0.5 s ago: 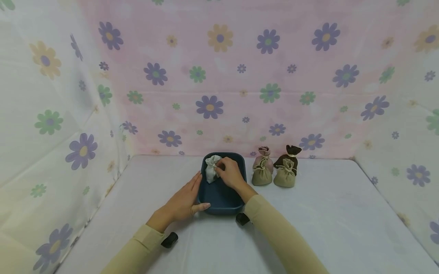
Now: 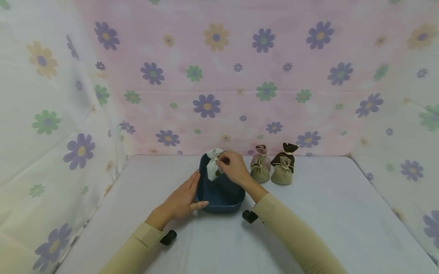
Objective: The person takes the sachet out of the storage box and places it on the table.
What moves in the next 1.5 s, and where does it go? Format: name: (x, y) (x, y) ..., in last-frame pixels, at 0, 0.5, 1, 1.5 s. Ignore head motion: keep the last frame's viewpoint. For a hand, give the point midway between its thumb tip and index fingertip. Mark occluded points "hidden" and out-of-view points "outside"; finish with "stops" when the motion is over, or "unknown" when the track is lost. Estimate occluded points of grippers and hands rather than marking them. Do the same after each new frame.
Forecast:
white cloth sachet: (214, 164) (232, 166) (261, 171) (271, 185)
right hand: (213, 162) (232, 163) (262, 169) (270, 182)

